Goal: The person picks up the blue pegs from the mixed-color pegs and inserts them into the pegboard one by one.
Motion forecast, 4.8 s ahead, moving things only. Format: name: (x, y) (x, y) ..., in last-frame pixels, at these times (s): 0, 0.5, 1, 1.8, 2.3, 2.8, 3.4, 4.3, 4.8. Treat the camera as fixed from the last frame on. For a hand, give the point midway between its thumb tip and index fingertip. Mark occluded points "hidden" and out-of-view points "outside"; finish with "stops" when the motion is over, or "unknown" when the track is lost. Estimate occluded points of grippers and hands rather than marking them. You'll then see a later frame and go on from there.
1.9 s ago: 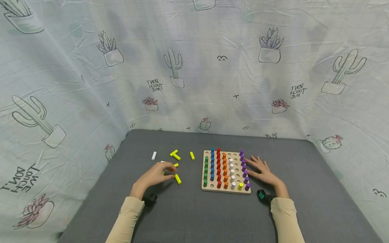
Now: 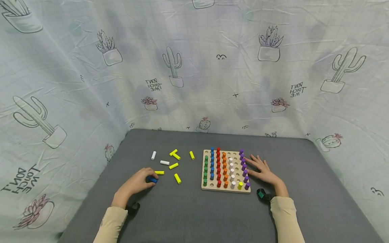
blue cylindrical peg: (153, 180) (154, 180) (162, 176) (176, 174) (185, 173) (193, 173) (202, 172) (213, 178) (213, 182)
left hand: (154, 184) (156, 183) (163, 180) (176, 178) (184, 177) (192, 176) (201, 176) (212, 181) (213, 184)

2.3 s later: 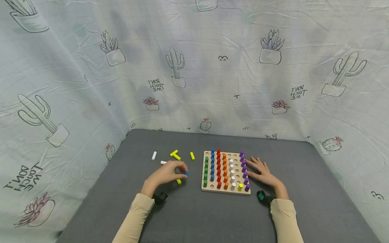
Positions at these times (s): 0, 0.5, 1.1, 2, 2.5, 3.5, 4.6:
blue cylindrical peg: (185, 173) (193, 173) (202, 173) (213, 179) (213, 183) stops
left hand: (184, 177) (192, 177) (201, 176) (212, 182) (213, 185) (213, 185) (204, 173)

